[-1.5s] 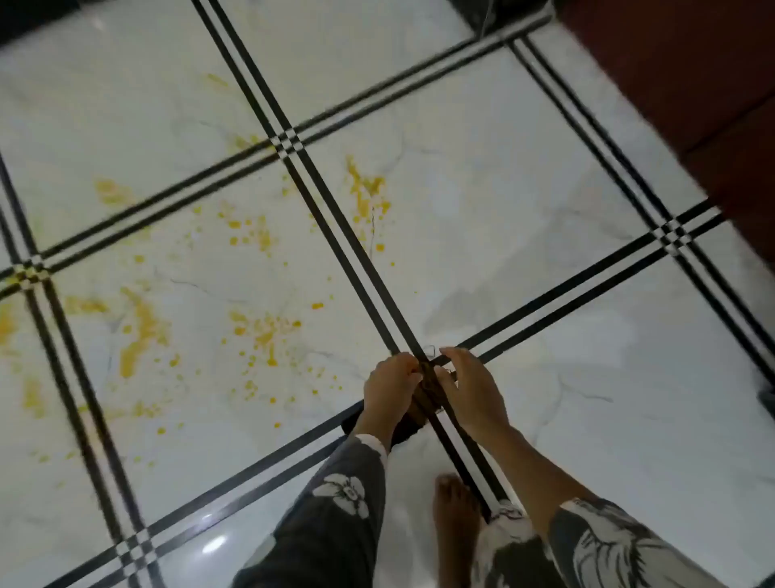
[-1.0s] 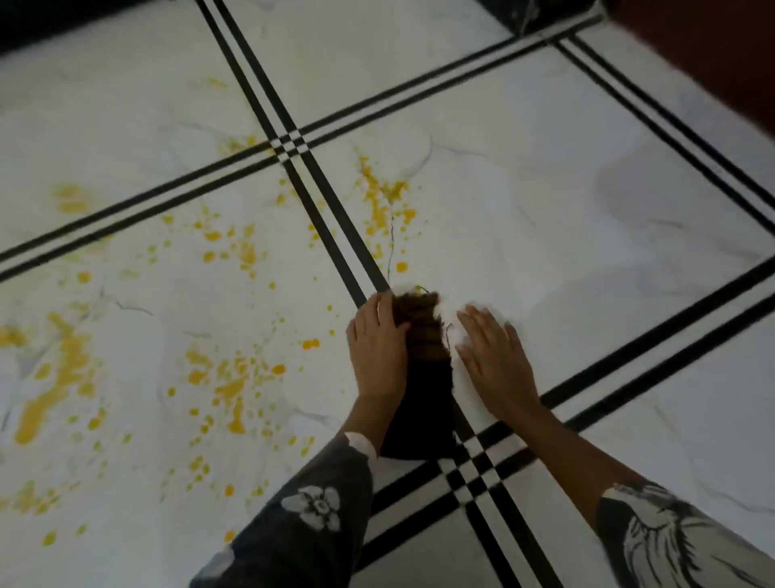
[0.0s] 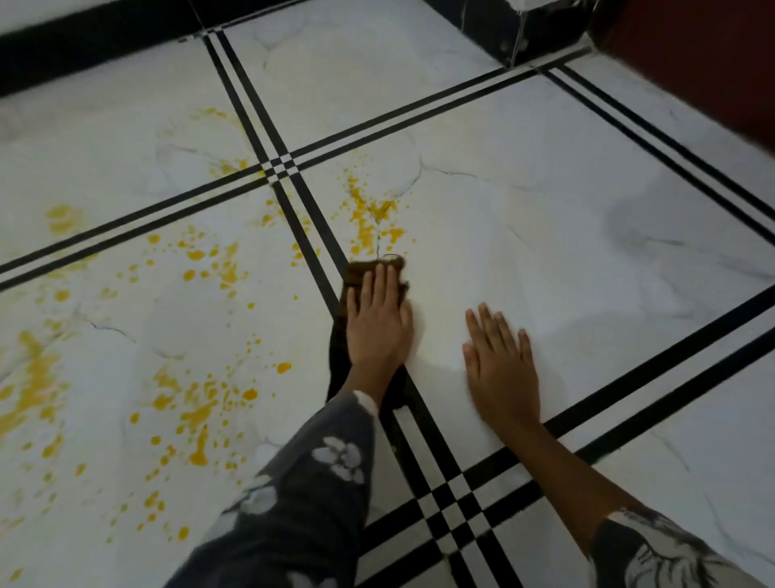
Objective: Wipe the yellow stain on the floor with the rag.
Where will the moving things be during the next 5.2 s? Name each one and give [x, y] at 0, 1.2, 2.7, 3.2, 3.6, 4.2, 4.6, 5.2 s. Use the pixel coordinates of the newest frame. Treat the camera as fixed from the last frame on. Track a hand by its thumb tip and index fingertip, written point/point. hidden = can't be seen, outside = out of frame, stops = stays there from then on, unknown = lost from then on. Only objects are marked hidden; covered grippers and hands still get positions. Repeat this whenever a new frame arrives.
brown and black rag: [367, 332] outside [239, 463] [171, 438] [206, 450] [210, 393] [293, 377] [299, 294]
left hand: [403, 298]/[387, 269] [192, 569]/[171, 529] [259, 416]/[237, 385] [186, 384]/[160, 365] [246, 406]/[241, 368] [241, 345]/[224, 318] [343, 344]/[344, 309] [332, 262]/[325, 234]
right hand: [469, 345]/[473, 314] [307, 416]/[322, 369] [378, 390]/[383, 349] [329, 355]/[335, 325] [329, 353]/[335, 323] [334, 341]/[345, 321] [423, 262]/[433, 237] [436, 257]/[445, 238]

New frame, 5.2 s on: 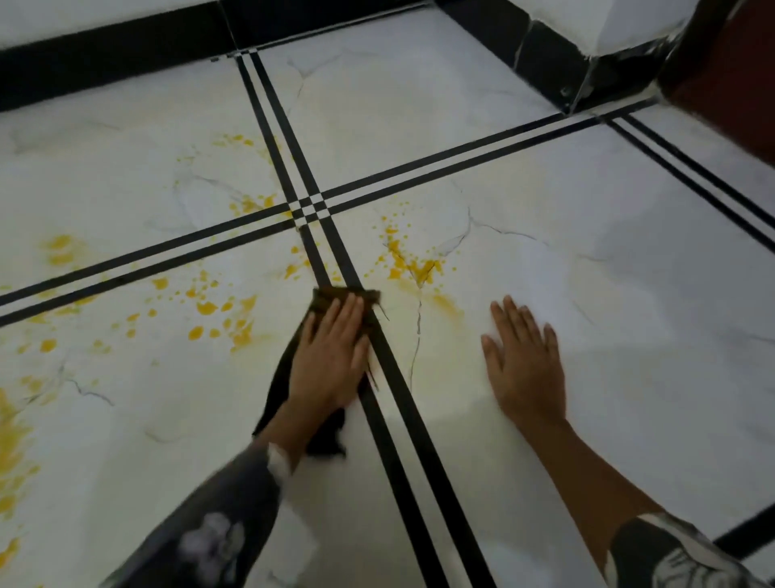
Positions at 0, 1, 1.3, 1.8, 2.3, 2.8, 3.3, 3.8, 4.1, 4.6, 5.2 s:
brown and black rag: [323, 370] [357, 340] [412, 373] [445, 319] [435, 326] [329, 362] [367, 276] [379, 255] [375, 224] [391, 237] [266, 402]
left hand: [366, 335]/[358, 296] [398, 298]/[375, 267] [465, 350]/[457, 304] [501, 303]/[491, 271] [490, 312]/[484, 277] [383, 328]/[377, 295] [421, 253]/[414, 219] [429, 243]/[432, 213] [423, 202]/[408, 177] [434, 212]/[422, 186] [332, 376]/[331, 329]
right hand: [490, 338]/[498, 311] [496, 324]/[502, 297] [534, 291]/[548, 261] [533, 288]/[545, 259] [534, 287]/[544, 258] [490, 273]/[508, 251] [450, 280]/[465, 259] [449, 273]/[466, 245] [452, 275]/[467, 244] [451, 275]/[465, 244] [450, 279]/[473, 250]

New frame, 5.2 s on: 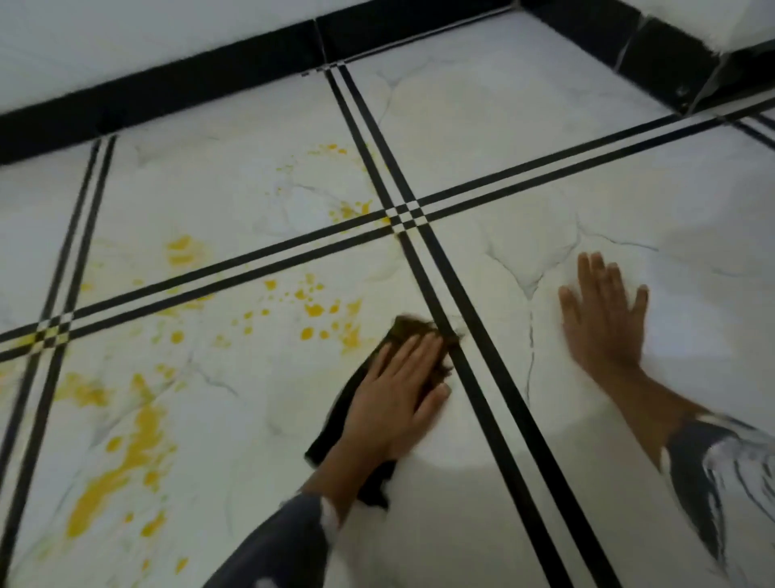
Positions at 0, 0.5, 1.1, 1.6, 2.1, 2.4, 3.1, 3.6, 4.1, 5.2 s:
brown and black rag: [380, 407] [284, 408] [283, 326] [356, 389] [451, 441] [413, 464] [402, 362] [396, 301] [377, 223] [406, 256]
left hand: [447, 385]/[441, 337] [337, 375]/[330, 330] [329, 292]/[314, 263] [420, 365]/[423, 326] [421, 373]/[462, 372] [286, 346]/[301, 335] [307, 305]/[287, 281] [312, 304]/[288, 282] [312, 301]/[293, 286] [316, 248]/[288, 229]
right hand: [567, 291]/[588, 261] [421, 327]/[433, 302] [419, 322]/[429, 290] [432, 311]/[450, 277] [558, 369]/[571, 332] [465, 371]/[493, 327] [378, 318]/[391, 289] [370, 269]/[381, 258] [358, 201]/[367, 187] [380, 230]/[388, 215]

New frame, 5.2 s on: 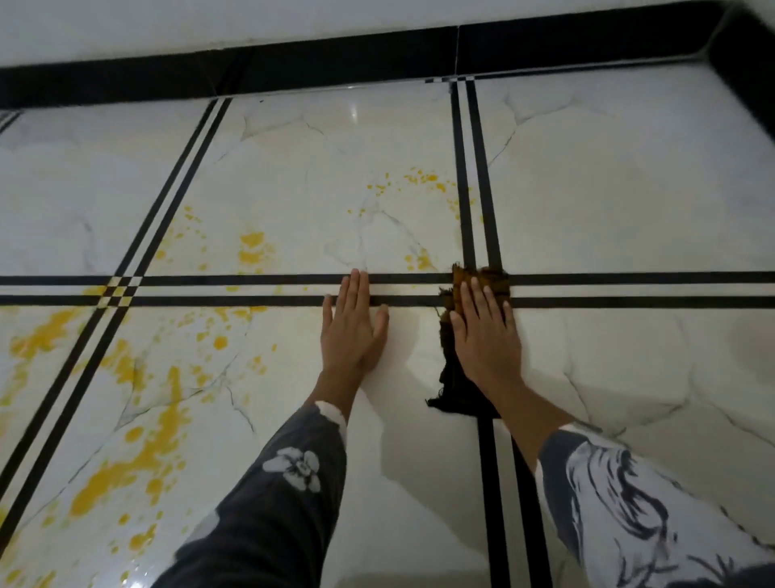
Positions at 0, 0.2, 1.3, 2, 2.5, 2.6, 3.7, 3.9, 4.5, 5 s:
brown and black rag: [472, 344] [468, 348] [443, 285] [402, 204] [400, 207] [398, 206] [441, 263] [438, 221] [454, 274] [418, 250]
left hand: [381, 303]/[359, 269] [377, 281]/[360, 254] [368, 247]/[351, 223] [362, 209]/[340, 190] [362, 206]/[334, 192] [362, 208]/[334, 191] [362, 211]/[334, 193] [361, 211]/[334, 193] [451, 211]/[429, 189] [447, 216]/[425, 198]
right hand: [455, 308]/[468, 283] [443, 309]/[453, 288] [425, 257]/[427, 231] [384, 184]/[381, 165] [380, 186]/[383, 165] [380, 187]/[378, 166] [426, 234]/[436, 218] [424, 197]/[432, 175] [497, 209]/[508, 189] [484, 225]/[498, 201]

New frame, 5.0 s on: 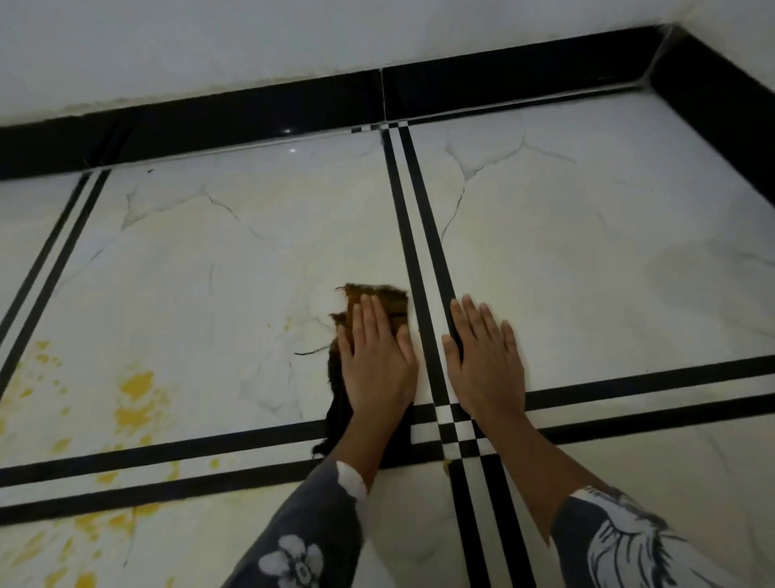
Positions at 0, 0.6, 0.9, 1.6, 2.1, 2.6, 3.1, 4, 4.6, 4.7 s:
brown and black rag: [368, 376] [345, 357] [263, 478] outside outside outside outside outside outside outside
left hand: [400, 325]/[368, 296] [381, 316]/[357, 284] [283, 421]/[242, 398] outside/[319, 547] outside outside outside outside outside outside
right hand: [449, 337]/[461, 295] [447, 334]/[459, 295] [450, 334]/[461, 296] [318, 494]/[327, 440] [284, 546]/[299, 480] outside/[169, 573] outside/[181, 585] outside outside outside

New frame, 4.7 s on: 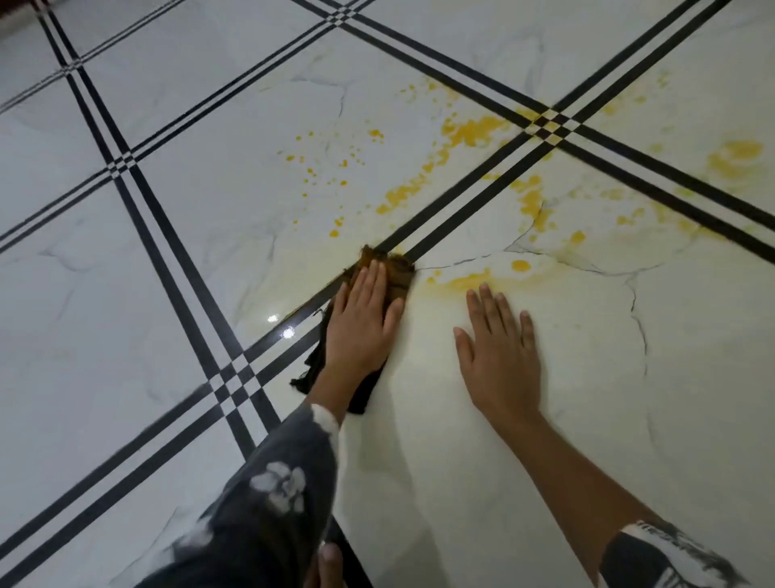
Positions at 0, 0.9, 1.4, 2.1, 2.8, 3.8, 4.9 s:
brown and black rag: [358, 330] [487, 299] [532, 245] [607, 260] [637, 175] [667, 184] outside
left hand: [397, 297]/[376, 262] [541, 267]/[513, 230] [583, 213]/[556, 181] [677, 277]/[698, 235] [715, 157]/[697, 125] [737, 185]/[737, 152] outside
right hand: [462, 328]/[475, 296] [599, 305]/[625, 277] [688, 290]/[724, 262] [751, 271]/outside outside outside outside

